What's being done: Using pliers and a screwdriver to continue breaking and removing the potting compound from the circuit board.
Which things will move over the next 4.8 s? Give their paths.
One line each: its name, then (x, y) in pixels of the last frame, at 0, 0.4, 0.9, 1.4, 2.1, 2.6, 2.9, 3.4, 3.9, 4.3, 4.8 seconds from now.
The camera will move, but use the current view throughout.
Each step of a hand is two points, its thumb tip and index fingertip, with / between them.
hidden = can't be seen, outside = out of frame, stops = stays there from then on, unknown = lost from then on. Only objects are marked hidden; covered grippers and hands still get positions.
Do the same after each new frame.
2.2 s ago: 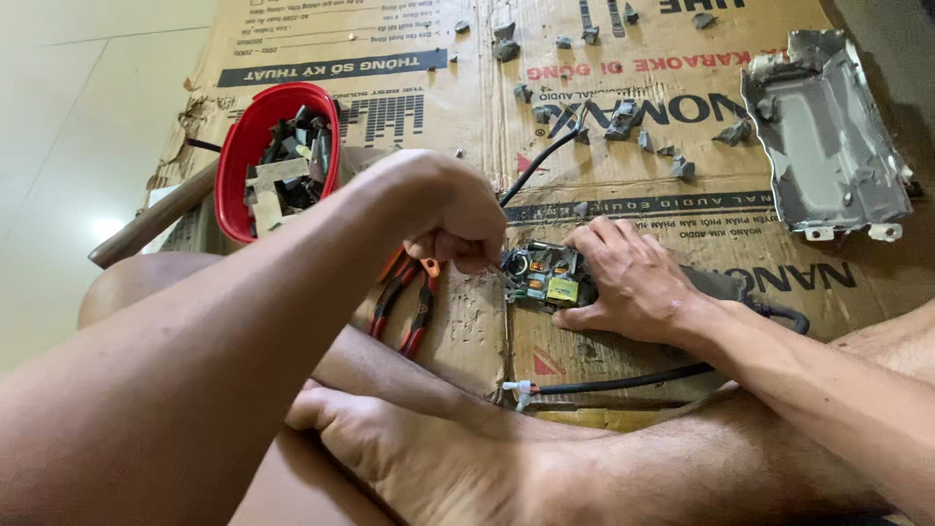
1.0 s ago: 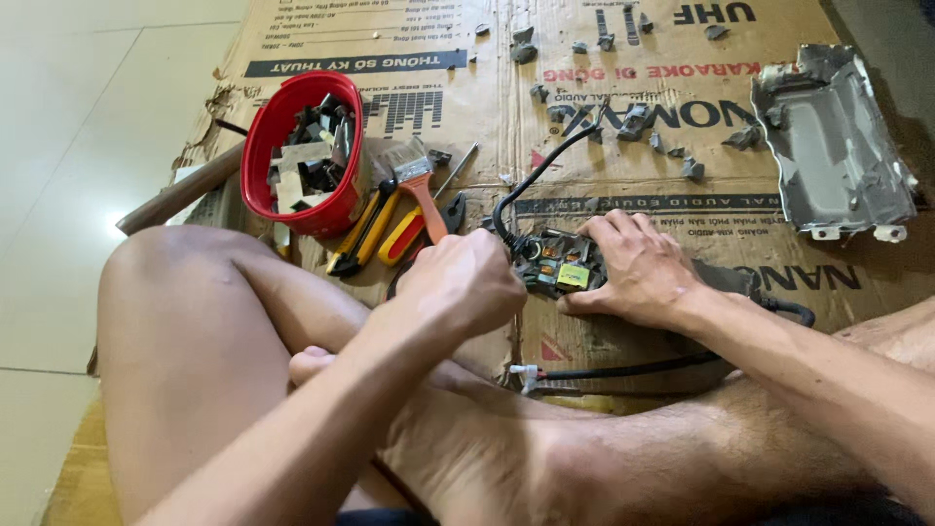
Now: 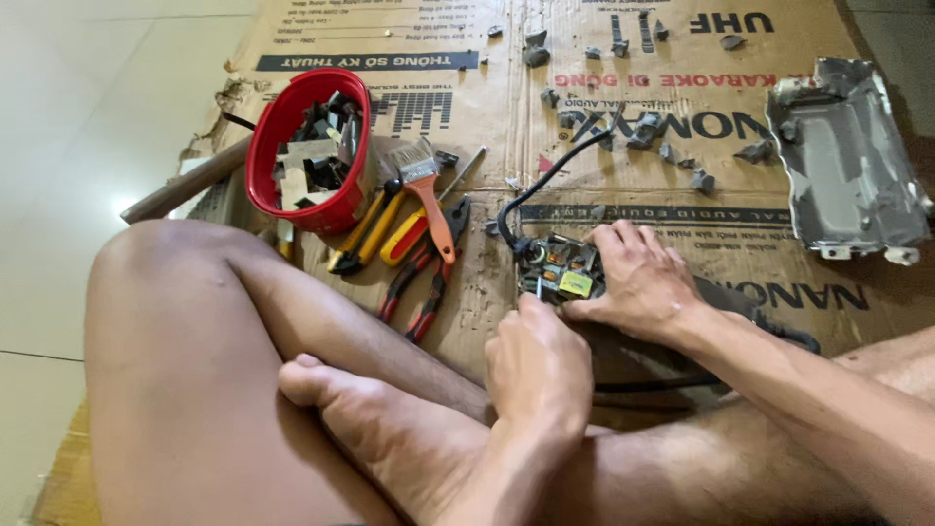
potted circuit board with black cables: (587, 278) (592, 279) (592, 281) (589, 279) (592, 277) (592, 280) (592, 280) (607, 258) (603, 271) stops
orange-handled screwdriver: (539, 295) (555, 294) hidden hidden (550, 288) (543, 283) (538, 279) (530, 273) (543, 281) (540, 274) (537, 266)
left hand: (540, 325)/(539, 326) (570, 304)/(567, 309) (518, 306)/(512, 290) (545, 289)/(547, 315) (550, 302)/(555, 293) (522, 284)/(511, 289) (519, 301)/(521, 307) (529, 277)/(540, 266) (530, 292)/(535, 285) (521, 279)/(533, 283) (539, 280)/(531, 286)
right hand: (568, 311)/(590, 247) (579, 307)/(597, 253) (568, 319)/(592, 245) (573, 309)/(593, 245) (581, 307)/(594, 245) (568, 311)/(592, 244) (568, 306)/(591, 242) (579, 284)/(611, 225) (579, 301)/(608, 237) (576, 300)/(606, 238) (572, 296)/(606, 237)

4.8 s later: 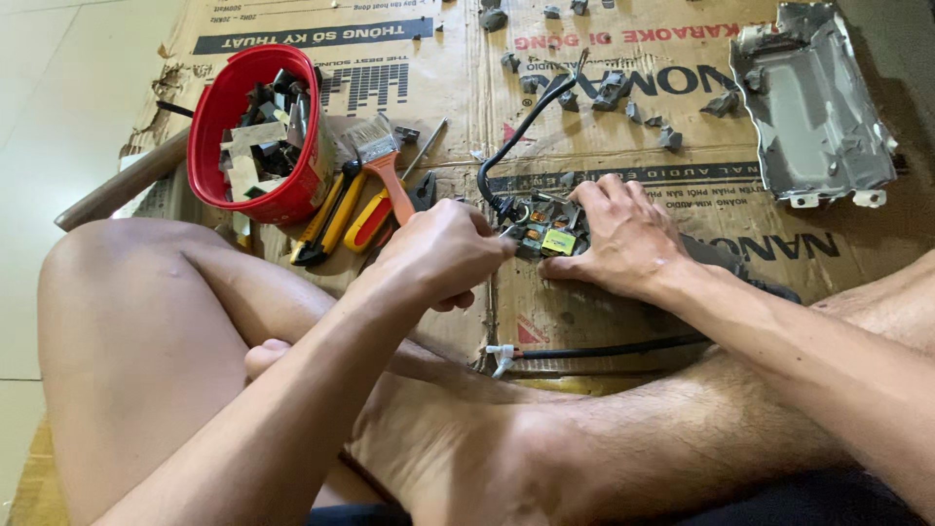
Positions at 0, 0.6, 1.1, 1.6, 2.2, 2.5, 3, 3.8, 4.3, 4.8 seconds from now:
orange-handled screwdriver: (500, 237) (503, 236) (505, 235) (505, 235) hidden hidden hidden hidden (482, 248) (491, 245)
left hand: (502, 251)/(496, 259) (494, 244)/(492, 251) (483, 248)/(473, 252) (496, 249)/(483, 260) (501, 234)/(494, 253) (508, 232)/(503, 253) (514, 257)/(511, 265) (507, 235)/(508, 248) (481, 245)/(495, 262) (486, 258)/(484, 260)

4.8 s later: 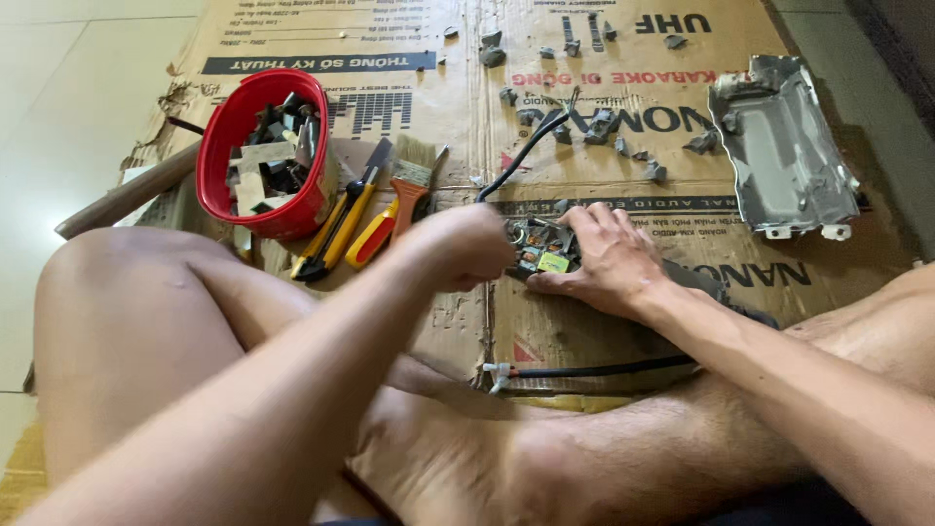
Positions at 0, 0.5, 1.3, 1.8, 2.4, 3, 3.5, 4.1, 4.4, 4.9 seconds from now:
potted circuit board with black cables: (565, 257) (567, 254) (564, 262) (560, 258) (564, 267) (562, 270) (629, 270) (631, 267) (633, 270) (599, 272)
orange-handled screwdriver: (493, 264) (501, 262) hidden hidden hidden (492, 267) (496, 280) (463, 255) (463, 257) (453, 255)
left hand: (486, 276)/(484, 279) (497, 257)/(505, 274) (486, 263)/(488, 279) (517, 229)/(505, 249) (498, 245)/(485, 246) (492, 263)/(484, 271) (493, 276)/(482, 300) (484, 259)/(462, 278) (476, 262)/(460, 278) (471, 267)/(456, 269)
right hand: (536, 279)/(563, 223) (533, 272)/(565, 221) (525, 273)/(551, 220) (523, 283)/(553, 228) (524, 296)/(541, 231) (518, 293)/(530, 230) (522, 289)/(511, 271) (533, 292)/(519, 265) (535, 289)/(518, 266) (604, 157)/(598, 126)

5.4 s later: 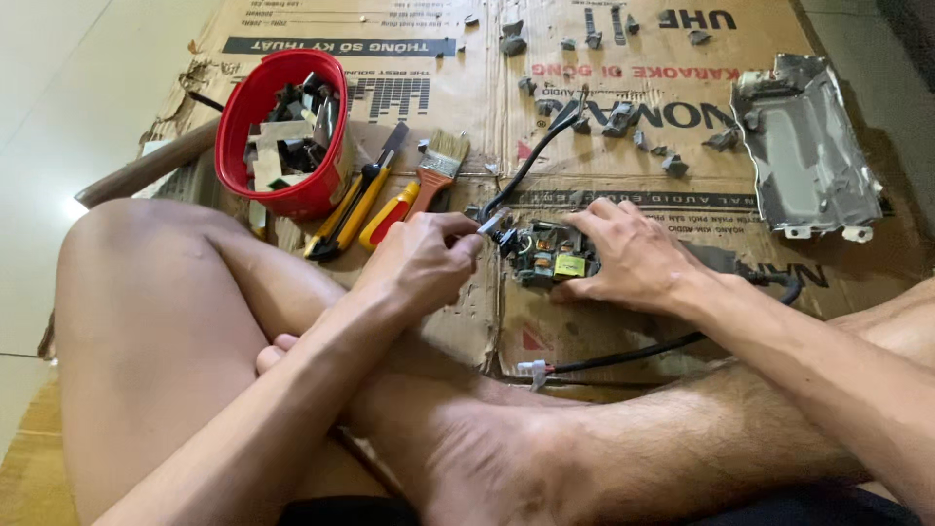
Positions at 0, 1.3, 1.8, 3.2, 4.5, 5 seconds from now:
potted circuit board with black cables: (583, 260) (578, 263) (577, 260) (617, 256) (640, 257) (640, 256)
orange-handled screwdriver: (481, 229) (488, 282) (484, 278) (484, 331) stops
red and black pliers: (437, 206) (437, 206) (437, 206) (421, 232) (476, 245) (479, 251)
orange-handled paintbrush: (435, 175) (435, 175) (435, 175) (367, 159) (374, 154) (374, 154)
left hand: (480, 239)/(493, 239) (479, 284)/(484, 300) (475, 276)/(477, 288) (435, 270)/(403, 221) (457, 263)/(445, 241) (455, 267)/(441, 247)
right hand: (567, 283)/(567, 219) (536, 300)/(564, 226) (539, 287)/(567, 225) (541, 180)/(557, 194) (577, 169)/(576, 195) (575, 176)/(578, 212)

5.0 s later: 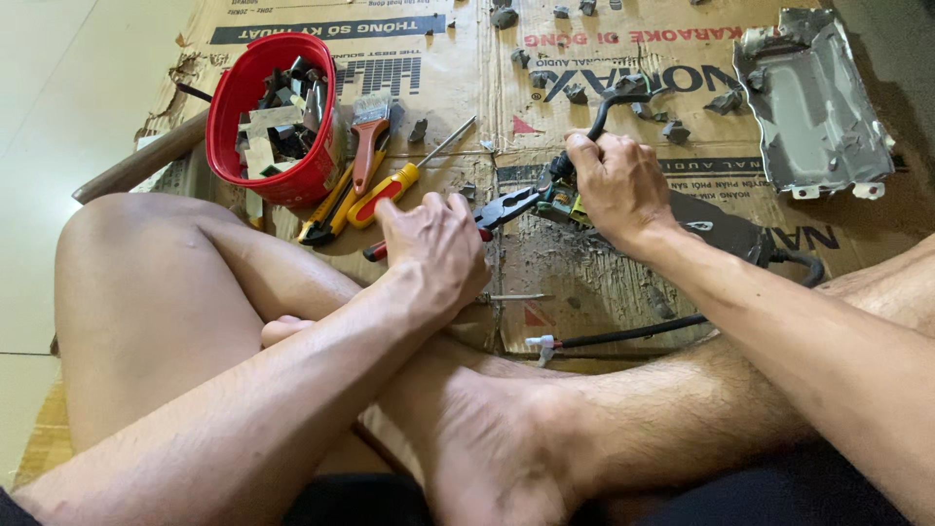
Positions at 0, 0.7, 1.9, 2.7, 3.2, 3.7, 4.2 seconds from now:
potted circuit board with black cables: (643, 222) (653, 228) (651, 229) (670, 217) (670, 217) (653, 229) (658, 228)
red and black pliers: (478, 224) (485, 257) (518, 265) (489, 205) (489, 205) (489, 205) (496, 190)
small gray potting compound fragment: hidden hidden (568, 192) (533, 200) hidden hidden hidden
left hand: (456, 243)/(442, 224) (494, 252)/(484, 257) (566, 268)/(570, 283) (527, 199)/(535, 187) (408, 128)/(417, 145) (455, 185)/(465, 181) (527, 250)/(490, 210)
right hand: (574, 143)/(579, 182) (576, 147)/(577, 186) (570, 179)/(566, 172) (539, 206)/(529, 198) (571, 146)/(552, 161) (544, 199)/(545, 197) (532, 211)/(542, 208)

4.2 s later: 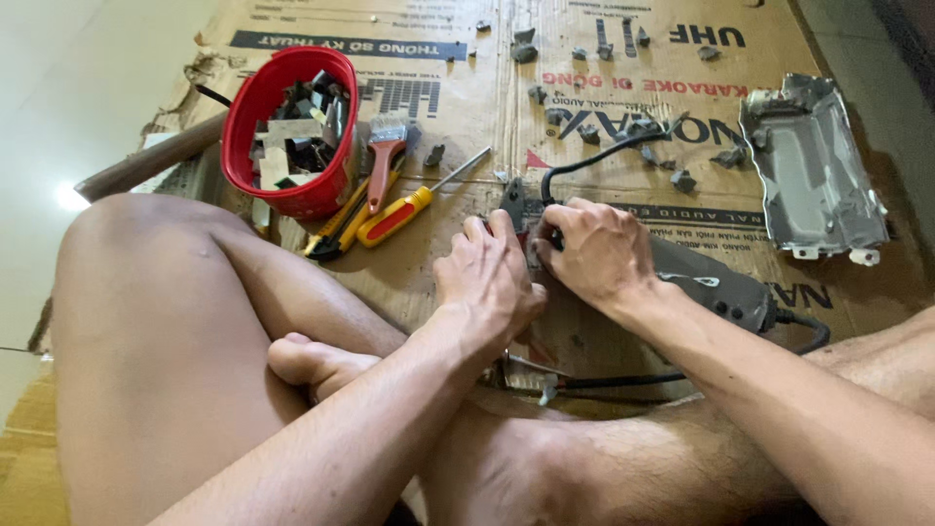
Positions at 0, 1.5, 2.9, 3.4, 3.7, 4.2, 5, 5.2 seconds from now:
red and black pliers: (516, 226) (506, 256) (523, 269) (529, 271) (528, 264) (526, 255) (543, 298) (527, 314)
left hand: (532, 282)/(498, 238) (489, 265)/(471, 261) (503, 305)/(479, 268) (521, 314)/(493, 264) (499, 281)/(486, 241) (527, 272)/(503, 279) (564, 272)/(570, 274) (557, 305)/(557, 302)
right hand: (539, 243)/(549, 240) (564, 219)/(580, 201) (564, 216)/(579, 196) (561, 218)/(578, 196) (564, 218)/(579, 196) stops

